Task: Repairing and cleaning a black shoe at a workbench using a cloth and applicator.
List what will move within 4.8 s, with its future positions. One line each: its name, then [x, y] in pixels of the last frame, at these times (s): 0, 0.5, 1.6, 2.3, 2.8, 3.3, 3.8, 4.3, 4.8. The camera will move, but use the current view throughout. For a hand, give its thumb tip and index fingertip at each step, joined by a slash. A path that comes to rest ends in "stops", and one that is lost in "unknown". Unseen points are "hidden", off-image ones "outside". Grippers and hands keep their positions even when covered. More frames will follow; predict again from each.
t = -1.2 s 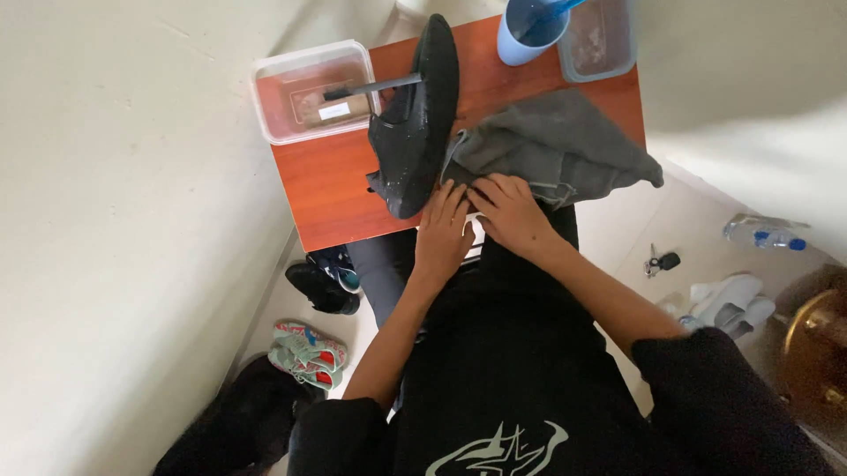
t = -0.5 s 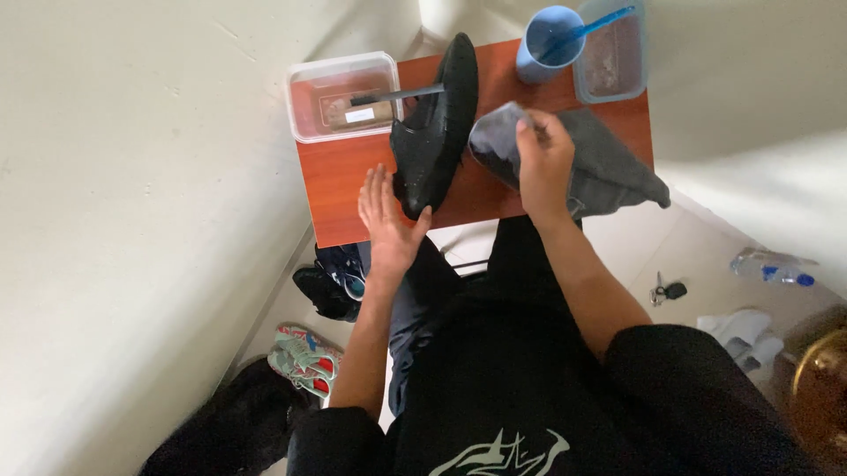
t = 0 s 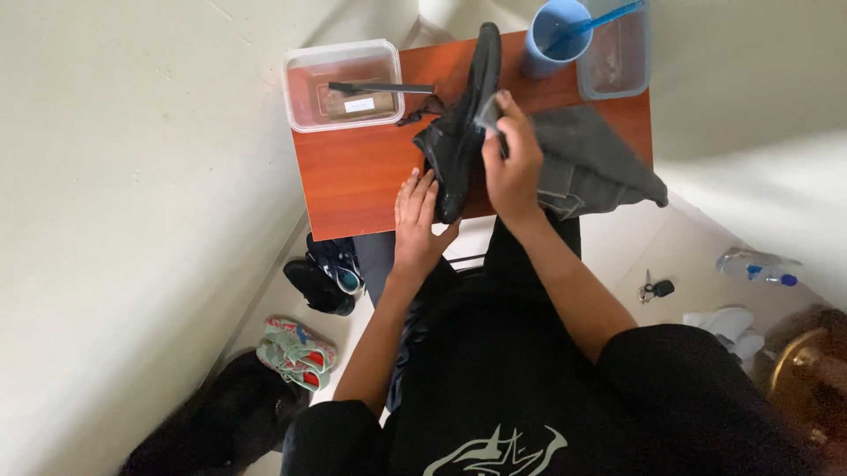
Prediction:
black shoe: [461, 127] [460, 126] [454, 127] [461, 132] [464, 137] [445, 164] [441, 158] stops
gray cloth: [582, 159] [565, 152] [556, 163] [561, 162] [578, 165] [509, 179] stops
black toothbrush: [381, 87] [381, 87] [381, 87] [381, 87] [381, 87] [381, 87] [365, 74] [341, 93] [347, 87]
left hand: [461, 218]/[439, 181] [461, 214]/[443, 181] [454, 216]/[430, 182] [451, 223]/[433, 190] [447, 226]/[432, 192] [446, 228]/[412, 184] [451, 218]/[417, 178] [445, 212]/[427, 184] [451, 213]/[429, 189]
right hand: [492, 128]/[494, 123] [468, 154]/[468, 149] [486, 212]/[489, 212] [464, 153]/[480, 157] [519, 137]/[528, 121] [382, 106]/[382, 94] [387, 77]/[372, 65] [363, 84]/[369, 101] [360, 75]/[375, 98]

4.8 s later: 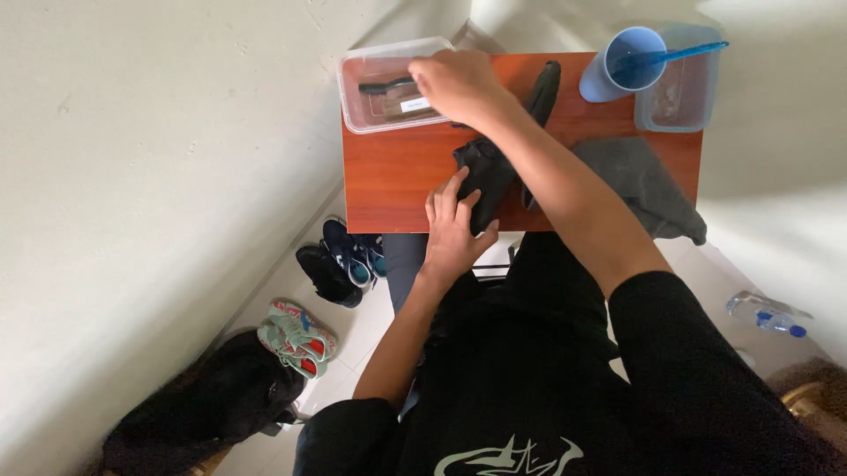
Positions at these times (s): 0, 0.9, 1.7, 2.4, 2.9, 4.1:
black shoe: [494, 164] [519, 162] [519, 165] [516, 153] [524, 156] [527, 157]
black toothbrush: [410, 81] [567, 161] [567, 165] [581, 174] [548, 195] [545, 199]
left hand: [494, 221]/[478, 195] [495, 225]/[490, 203] [497, 223]/[494, 197] [493, 215]/[489, 190] [497, 220]/[496, 194] [501, 223]/[502, 198]
right hand: [425, 71]/[437, 96] [576, 143]/[601, 158] [549, 156]/[596, 159] [550, 175]/[575, 181] [545, 195]/[564, 210] [540, 192]/[563, 217]

